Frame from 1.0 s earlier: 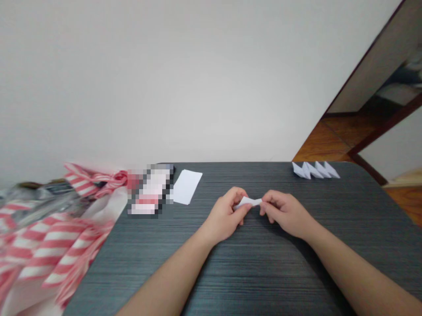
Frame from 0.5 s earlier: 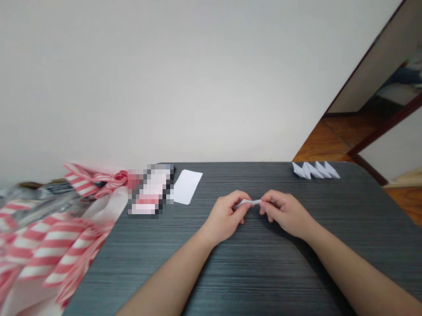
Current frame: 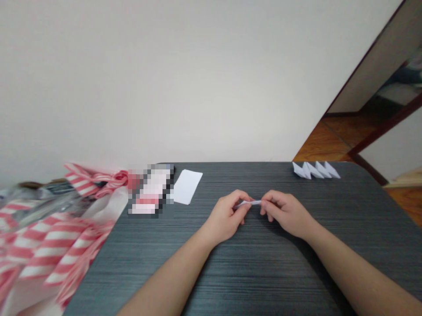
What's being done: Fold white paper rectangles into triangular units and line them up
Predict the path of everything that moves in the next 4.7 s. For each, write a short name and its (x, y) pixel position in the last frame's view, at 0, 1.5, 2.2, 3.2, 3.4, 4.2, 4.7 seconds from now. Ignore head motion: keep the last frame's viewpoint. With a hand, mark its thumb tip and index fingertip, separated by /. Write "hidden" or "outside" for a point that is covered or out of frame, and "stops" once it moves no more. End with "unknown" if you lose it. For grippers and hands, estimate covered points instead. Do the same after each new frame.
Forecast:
right hand: (262, 204)/(263, 213) (260, 207)/(249, 201) (257, 203)/(253, 207) (261, 200)/(259, 206) (261, 199)/(260, 200) (257, 204)/(257, 206) (257, 206)/(257, 209)

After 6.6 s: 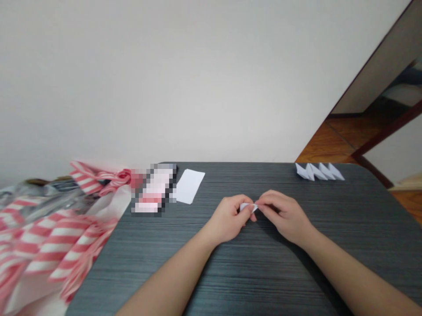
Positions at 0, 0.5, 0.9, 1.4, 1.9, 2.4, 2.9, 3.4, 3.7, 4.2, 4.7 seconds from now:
folded white paper: (250, 207) (250, 210) (250, 209) (250, 210) (251, 210) (252, 211) (254, 205) (254, 205) (256, 217) (257, 203) (256, 200)
left hand: (255, 207)/(254, 219) (254, 207)/(255, 216) (254, 206)/(252, 216) (254, 209)/(254, 219) (254, 208)/(253, 218) (254, 206)/(253, 215) (254, 203)/(254, 205) (246, 192)/(251, 200) (256, 214)/(263, 209) (256, 208)/(254, 215) (255, 204)/(257, 208)
right hand: (261, 206)/(256, 211) (263, 208)/(257, 215) (262, 206)/(257, 209) (258, 210)/(264, 223) (258, 210)/(262, 223) (260, 209)/(265, 220) (263, 206)/(267, 216) (266, 203)/(271, 213) (261, 208)/(269, 220) (271, 197)/(264, 207) (265, 200)/(263, 196)

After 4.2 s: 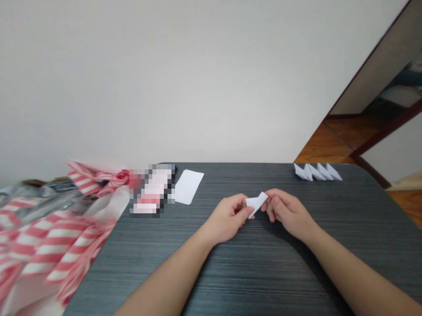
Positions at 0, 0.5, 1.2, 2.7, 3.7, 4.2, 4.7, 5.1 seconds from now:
left hand: (254, 208)/(252, 215) (253, 204)/(256, 208) (254, 206)/(258, 206) (255, 204)/(257, 212) stops
right hand: (269, 197)/(262, 207) (264, 200)/(262, 196) (264, 200)/(262, 200) (261, 202)/(256, 206) (262, 200)/(259, 205) (264, 200)/(262, 203) (263, 199)/(263, 202) (258, 206)/(258, 208)

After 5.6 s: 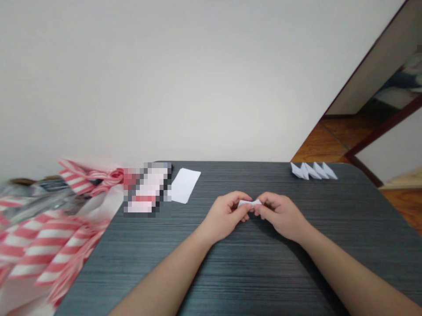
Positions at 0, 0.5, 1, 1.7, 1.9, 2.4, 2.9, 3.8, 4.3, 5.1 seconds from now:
folded white paper: (249, 203) (247, 207) (247, 210) (247, 210) (247, 210) (245, 210) (245, 210) (254, 211) stops
left hand: (252, 205)/(253, 205) (253, 207)/(252, 215) (251, 206)/(251, 215) (250, 208)/(250, 217) (251, 209)/(249, 218) (249, 208)/(248, 218) (250, 208)/(249, 218) (252, 207)/(250, 205) (250, 203)/(251, 204) (258, 216)/(257, 209)
right hand: (255, 207)/(257, 213) (256, 204)/(253, 208) (259, 207)/(253, 214) (255, 207)/(257, 221) (255, 209)/(258, 220) (254, 210)/(257, 220) (254, 210)/(258, 221) (263, 199)/(266, 209) (261, 197)/(263, 208) (254, 210)/(258, 213)

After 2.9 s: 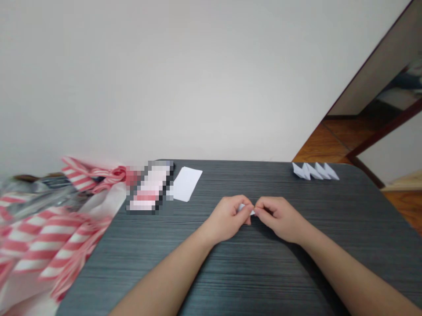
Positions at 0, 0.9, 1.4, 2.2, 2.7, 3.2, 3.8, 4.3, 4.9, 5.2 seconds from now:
folded white paper: (247, 210) (256, 210) (254, 208) (256, 208) (256, 206) (254, 203) (253, 204) (254, 207) (256, 211) (257, 212)
left hand: (252, 208)/(251, 218) (253, 206)/(252, 205) (252, 202)/(253, 203) (260, 216)/(259, 209) (257, 208)/(257, 202) (252, 201)/(254, 195) (254, 205)/(252, 193) (252, 203)/(250, 211) (254, 208)/(250, 218) (254, 207)/(250, 218)
right hand: (255, 210)/(260, 220) (265, 199)/(268, 209) (263, 197)/(264, 208) (256, 209)/(259, 212) (260, 205)/(255, 199) (264, 202)/(252, 200) (258, 209)/(251, 203) (258, 206)/(258, 211) stops

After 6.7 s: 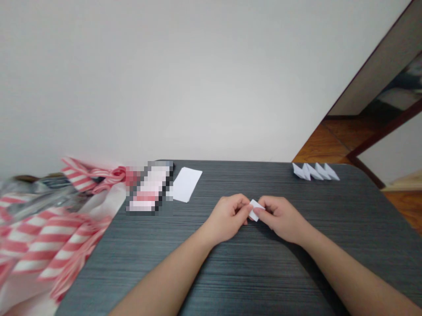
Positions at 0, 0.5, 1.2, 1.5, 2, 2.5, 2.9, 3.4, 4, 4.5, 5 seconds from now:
left hand: (254, 207)/(251, 215) (250, 203)/(248, 215) (252, 203)/(250, 213) (252, 205)/(247, 218) (251, 204)/(247, 220) (251, 203)/(245, 221) (249, 203)/(244, 220) (251, 207)/(249, 220) (254, 210)/(251, 225) (247, 198)/(247, 211) (248, 200)/(249, 210)
right hand: (255, 209)/(260, 219) (250, 219)/(254, 228) (251, 216)/(253, 226) (252, 213)/(254, 223) (252, 213)/(253, 223) (256, 207)/(261, 221) (258, 202)/(260, 219) (257, 206)/(263, 219) (257, 207)/(260, 218) (261, 206)/(254, 206) (258, 208)/(255, 210)

